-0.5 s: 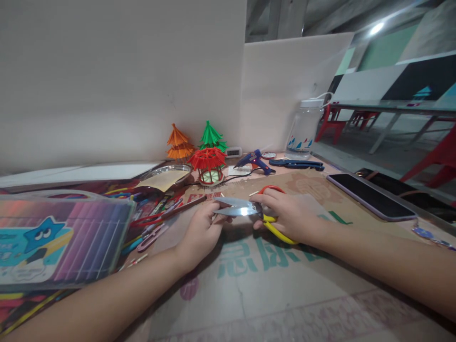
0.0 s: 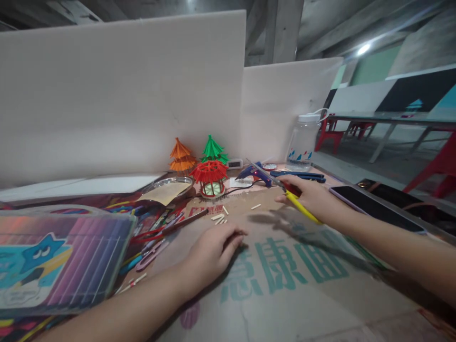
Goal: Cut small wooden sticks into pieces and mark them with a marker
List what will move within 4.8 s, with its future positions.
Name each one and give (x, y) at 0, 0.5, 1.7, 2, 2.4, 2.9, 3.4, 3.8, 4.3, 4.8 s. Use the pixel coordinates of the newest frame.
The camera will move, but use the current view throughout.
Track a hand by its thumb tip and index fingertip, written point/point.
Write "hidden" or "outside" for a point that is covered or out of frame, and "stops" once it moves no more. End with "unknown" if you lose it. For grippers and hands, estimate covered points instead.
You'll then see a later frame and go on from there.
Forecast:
scissors with red and yellow handles: (282, 188) (284, 198) stops
short pale wooden stick: (256, 206) (256, 206) (243, 220) (239, 222) (240, 224) (240, 225) (241, 225) (241, 224) (241, 222) (244, 229)
left hand: (240, 234)/(245, 235) (238, 234)/(250, 231) (237, 222)/(239, 229) (239, 224)/(240, 228) (241, 228)/(241, 234) (244, 234)/(246, 239) (243, 230)/(243, 237) (245, 233)/(247, 239) (245, 230)/(245, 239) (248, 237)/(250, 243)
right hand: (274, 198)/(272, 185) (287, 197)/(281, 194) (240, 227)/(230, 221) (238, 229)/(232, 237) (238, 233)/(239, 241) (241, 236)/(240, 232) (244, 243)/(235, 224) (242, 247)/(233, 229) (243, 242)/(233, 222) (244, 231)/(244, 232)

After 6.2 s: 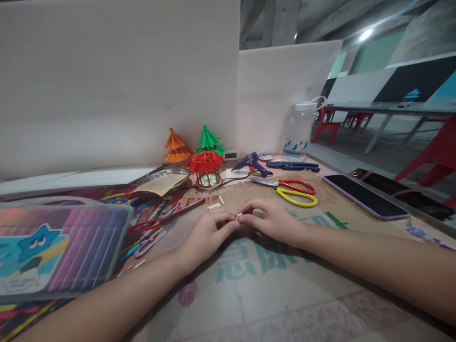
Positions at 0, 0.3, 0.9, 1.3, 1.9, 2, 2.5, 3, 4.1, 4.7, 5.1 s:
scissors with red and yellow handles: (281, 188) (281, 188) (281, 188) (281, 188) (281, 188) (281, 188) (279, 187) (279, 186) (258, 213) stops
short pale wooden stick: (239, 216) (239, 216) (238, 214) (238, 216) (243, 207) stops
left hand: (242, 222)/(243, 231) (242, 224)/(244, 231) (242, 222)/(244, 230) (242, 222)/(244, 229) (238, 218)/(242, 221) (236, 216)/(241, 212) (237, 216)/(238, 223) (237, 216)/(237, 219) (224, 219)/(236, 213) (223, 220)/(236, 216) (222, 222)/(236, 215)
right hand: (239, 217)/(237, 219) (238, 217)/(238, 219) (239, 217)/(238, 218) (239, 217)/(239, 219) (244, 202)/(244, 206) (248, 199)/(249, 204) (279, 190)/(274, 189) (284, 191)/(276, 181) (256, 228)/(255, 209) (258, 228)/(254, 210) (261, 226)/(255, 208)

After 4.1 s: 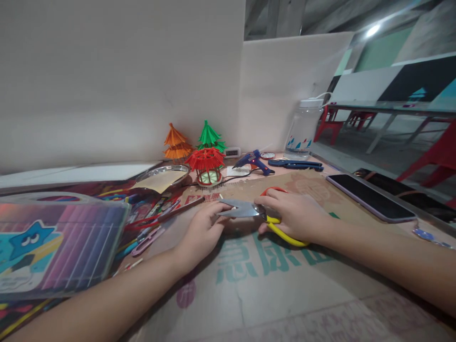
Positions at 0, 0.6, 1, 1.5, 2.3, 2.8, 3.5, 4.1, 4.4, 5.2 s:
scissors with red and yellow handles: (261, 213) (261, 217) (262, 215) (261, 215) (262, 208) (276, 187) stops
short pale wooden stick: hidden hidden hidden hidden hidden (221, 197) (219, 205) (218, 211) (218, 211) hidden
left hand: (225, 218)/(237, 212) (224, 220)/(238, 216) (223, 222)/(237, 215) (221, 224)/(237, 216) (233, 212)/(238, 217) (227, 204)/(231, 206) (230, 206)/(229, 201) (209, 201)/(215, 198) (191, 195)/(198, 196) (236, 215)/(239, 218)
right hand: (257, 229)/(256, 208) (260, 228)/(255, 209) (263, 226)/(257, 207) (260, 229)/(255, 208) (262, 219)/(258, 204) (278, 192)/(270, 183) (246, 214)/(247, 207) (249, 207)/(248, 206) (248, 208)/(247, 208) (245, 208)/(246, 213)

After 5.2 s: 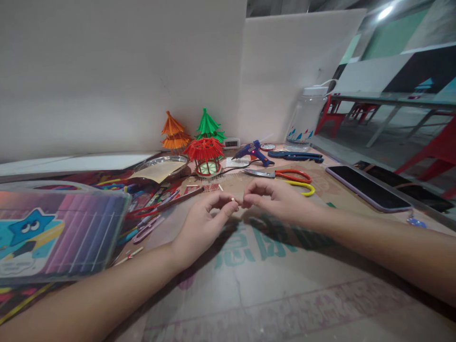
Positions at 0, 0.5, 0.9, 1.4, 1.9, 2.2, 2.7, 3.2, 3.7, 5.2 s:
scissors with red and yellow handles: (278, 177) (273, 174) (269, 173) (253, 199) (254, 200) (254, 200) (254, 199) (254, 199) (255, 200) (256, 190)
thin pale wooden stick: (234, 200) (236, 200) (228, 193) hidden hidden hidden hidden hidden hidden hidden
left hand: (235, 203)/(238, 207) (236, 204)/(238, 204) (229, 194)/(232, 199) (223, 200)/(227, 203) (223, 203)/(228, 207) (223, 203)/(225, 211) (222, 200)/(224, 210) (221, 203)/(225, 210) (222, 205)/(225, 211) (230, 198)/(230, 200)

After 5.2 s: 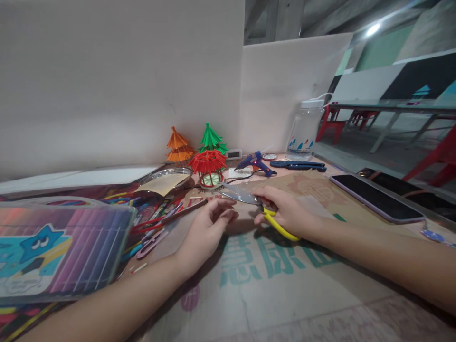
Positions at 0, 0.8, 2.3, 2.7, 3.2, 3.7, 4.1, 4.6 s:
scissors with red and yellow handles: (259, 202) (257, 209) (259, 213) (259, 206) (258, 209) stops
right hand: (251, 220)/(246, 195) (250, 226)/(246, 202) (252, 227)/(247, 207) (254, 222)/(248, 200) (252, 225)/(248, 203) stops

